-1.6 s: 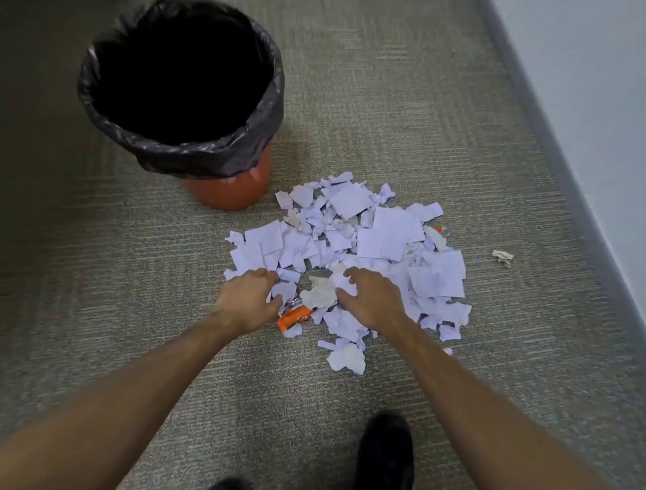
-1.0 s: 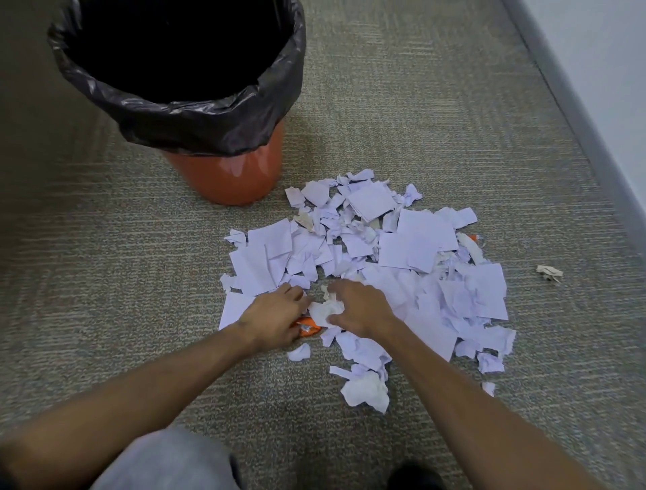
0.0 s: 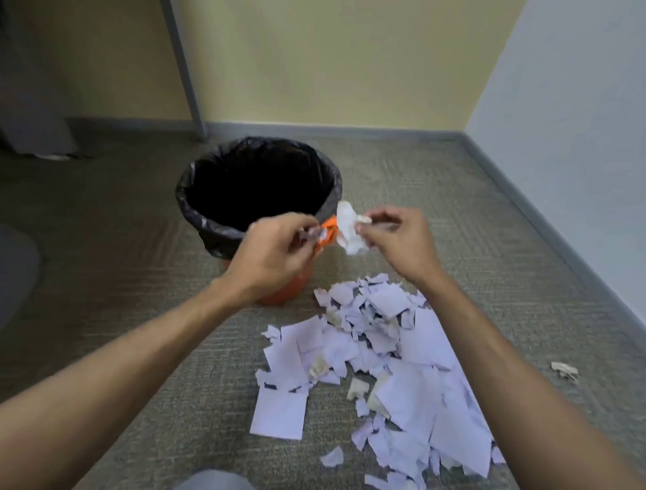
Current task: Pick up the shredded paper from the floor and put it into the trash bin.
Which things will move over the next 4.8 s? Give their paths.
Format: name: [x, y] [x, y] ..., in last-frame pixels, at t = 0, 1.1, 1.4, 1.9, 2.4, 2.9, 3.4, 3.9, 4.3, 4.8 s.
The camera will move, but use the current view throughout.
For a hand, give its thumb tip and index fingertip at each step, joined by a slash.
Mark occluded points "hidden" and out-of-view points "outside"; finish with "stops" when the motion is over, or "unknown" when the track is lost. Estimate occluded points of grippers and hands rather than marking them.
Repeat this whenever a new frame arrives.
folded white paper piece: [286, 364] [286, 364] [286, 364] [287, 366] [295, 337] [295, 205] hidden hidden hidden hidden
white paper pieces: [304, 334] [304, 334] [304, 334] [302, 341] [329, 321] [347, 175] hidden hidden hidden hidden
square white paper piece: [279, 413] [279, 413] [279, 413] [279, 413] [279, 413] [279, 413] [279, 413] [279, 413] [288, 418] [290, 394]
left hand: [316, 235]/[318, 229] [291, 366]/[283, 330] [294, 379]/[276, 333] [288, 380]/[281, 336] [287, 333]/[289, 327] [283, 200]/[285, 199] [267, 212]/[260, 197] [300, 381]/[292, 340] [285, 425]/[287, 367] [286, 398]/[293, 367]
right hand: [357, 226]/[360, 225] [320, 356]/[323, 327] [308, 363]/[308, 316] [319, 351]/[317, 346] [342, 318]/[341, 314] [355, 194]/[355, 199] [318, 204]/[318, 200] [317, 354]/[322, 333] [296, 368]/[314, 347] [317, 356]/[317, 349]

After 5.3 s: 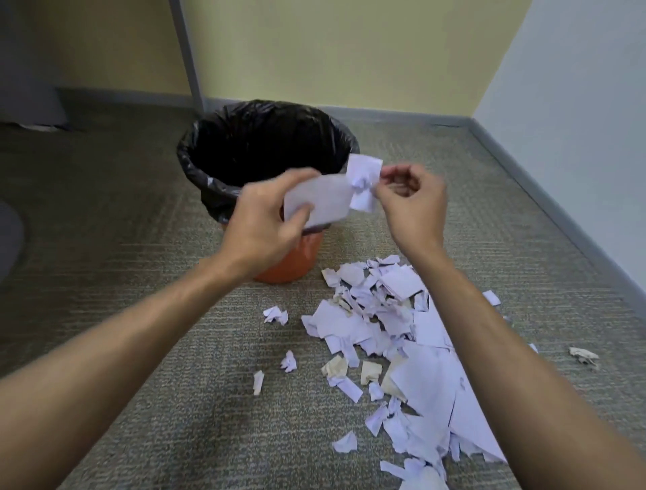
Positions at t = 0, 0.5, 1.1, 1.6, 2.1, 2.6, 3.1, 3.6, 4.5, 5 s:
crumpled beige scrap: [335, 368] [335, 368] [335, 368] [355, 362] [373, 356] [330, 191] hidden hidden hidden hidden
small white paper strips: hidden hidden hidden [373, 346] [374, 336] [376, 186] hidden hidden hidden hidden
crumpled white paper scrap: [275, 315] [275, 315] [275, 315] [275, 315] [275, 315] [275, 315] [275, 315] [279, 318] [288, 323] [333, 235]
white paper piece: [331, 319] [331, 319] [331, 319] [331, 319] [331, 319] [331, 319] [331, 319] [331, 319] [323, 309] [372, 230]
left hand: [311, 202]/[315, 172] [281, 153]/[265, 121] [340, 337]/[334, 313] [341, 372]/[350, 362] [357, 334]/[361, 327] [329, 183]/[333, 170] [284, 159]/[269, 122] [301, 305]/[295, 273] [279, 326]/[291, 315] [337, 239]/[339, 219]
right hand: [376, 188]/[380, 176] [336, 147]/[336, 140] [367, 339]/[373, 317] [376, 354]/[375, 333] [402, 317]/[395, 312] [395, 173]/[396, 167] [333, 152]/[325, 131] [332, 307]/[339, 284] [329, 318]/[329, 321] [381, 217]/[381, 215]

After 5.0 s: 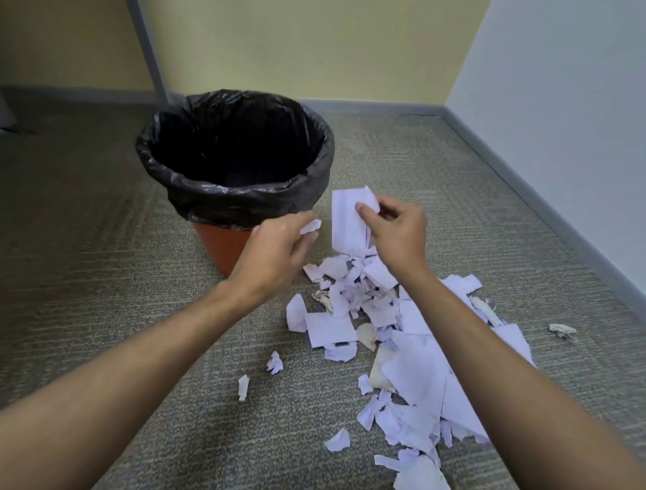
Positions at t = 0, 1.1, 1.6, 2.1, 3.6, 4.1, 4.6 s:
large white paper piece: [412, 369] [412, 369] [412, 369] [433, 362] hidden hidden hidden
narrow paper scrap: [243, 387] [243, 387] [243, 387] [243, 387] [243, 387] [243, 387] [258, 365]
left hand: [316, 231]/[317, 210] [318, 270]/[309, 259] [350, 358]/[339, 312] [336, 337]/[332, 338] [247, 161]/[236, 131] [272, 343]/[256, 316] [249, 382]/[257, 384]
right hand: [360, 206]/[361, 203] [359, 282]/[363, 270] [373, 379]/[407, 365] [414, 396]/[423, 385] [303, 164]/[293, 141] [305, 308]/[309, 294] [290, 321]/[305, 308]

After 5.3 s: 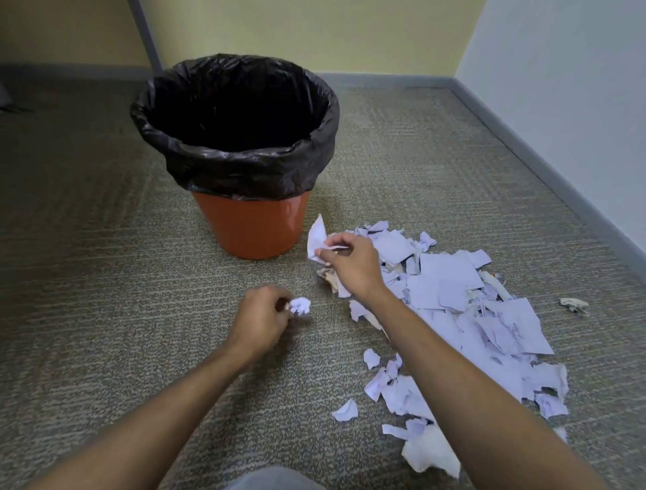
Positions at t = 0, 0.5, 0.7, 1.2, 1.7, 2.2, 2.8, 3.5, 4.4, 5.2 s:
small crumpled paper scrap: [300, 305] [279, 104] [250, 107] hidden hidden hidden hidden hidden hidden hidden
angular white paper scrap: [318, 241] [316, 89] [282, 128] hidden hidden hidden hidden hidden hidden hidden
small torn paper scrap: [345, 411] [345, 411] [345, 411] [345, 411] [350, 407] [346, 399] [320, 240] hidden hidden hidden
small white paper scraps: [378, 384] [378, 384] [378, 384] [378, 384] [378, 384] [377, 365] [363, 230] hidden hidden hidden
small white paper scrap: hidden hidden hidden hidden hidden hidden [387, 363] [387, 363] [387, 369] [397, 238]
large white paper piece: hidden hidden hidden [454, 359] [454, 359] [454, 359] [454, 359] [454, 359] [443, 352] [477, 241]
left hand: [289, 311]/[295, 302] [262, 116]/[270, 100] [244, 109]/[233, 68] [322, 245]/[317, 222] [361, 414]/[353, 390] [341, 389]/[352, 391] [313, 235]/[319, 226] [276, 131]/[276, 113] [377, 362]/[377, 349] [373, 236]/[374, 222]
right hand: [317, 250]/[324, 249] [315, 100]/[322, 99] [285, 79]/[285, 91] [368, 271]/[371, 259] [371, 398]/[368, 340] [368, 383]/[368, 360] [345, 236]/[352, 235] [327, 115]/[320, 111] [416, 360]/[439, 342] [449, 241]/[450, 245]

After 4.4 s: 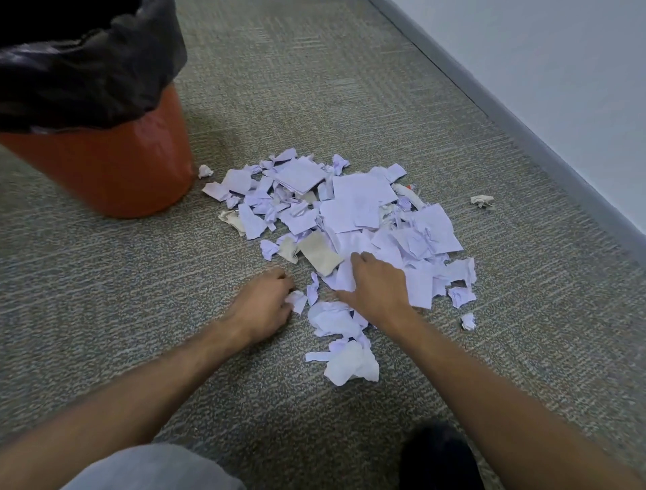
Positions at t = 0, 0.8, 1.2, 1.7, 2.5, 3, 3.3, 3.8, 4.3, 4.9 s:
small white paper scrap: [296, 301] [212, 133] outside hidden hidden hidden hidden hidden hidden hidden
large white paper piece: [345, 271] [292, 111] outside hidden hidden hidden hidden hidden hidden hidden
torn white paper piece: [332, 319] [332, 319] [332, 319] [332, 319] [332, 319] [331, 330] [322, 313] [247, 163] outside hidden
wrinkled white paper piece: [351, 364] [351, 364] [351, 364] [351, 364] [351, 364] [349, 374] [351, 354] [294, 192] outside hidden
left hand: [293, 297]/[294, 284] [238, 155]/[238, 137] outside [45, 25]/outside [337, 323]/[341, 281] [329, 329]/[336, 312] [312, 307]/[314, 300] [235, 169]/[230, 171] outside [79, 19]/[89, 27]
right hand: [333, 286]/[354, 263] [322, 143]/[324, 147] outside [141, 13]/[154, 25] [345, 339]/[349, 302] [340, 377]/[345, 321] [343, 346]/[343, 326] [292, 186]/[300, 174] outside [169, 23]/[170, 14]

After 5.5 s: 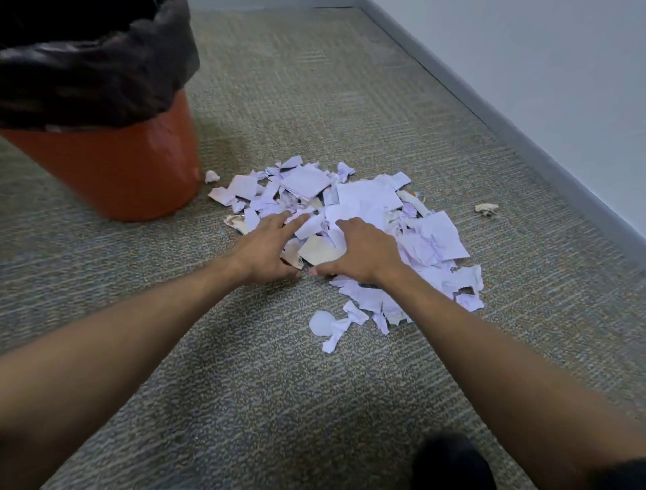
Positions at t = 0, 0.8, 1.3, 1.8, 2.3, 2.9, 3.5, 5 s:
white and beige paper scraps: [293, 253] [303, 211] [221, 51] outside hidden hidden hidden hidden
beige paper piece: [319, 251] [332, 224] [287, 70] outside hidden hidden hidden hidden
left hand: [300, 274]/[305, 211] [277, 215]/[278, 221] [198, 62]/[202, 73] outside outside [372, 241]/[361, 203] [352, 229]/[353, 226] [332, 241]/[339, 237]
right hand: [311, 269]/[338, 223] [324, 242]/[339, 217] [277, 103]/[298, 65] outside [218, 0]/outside [407, 215]/[405, 200] [411, 258]/[407, 246] [388, 279]/[392, 272]

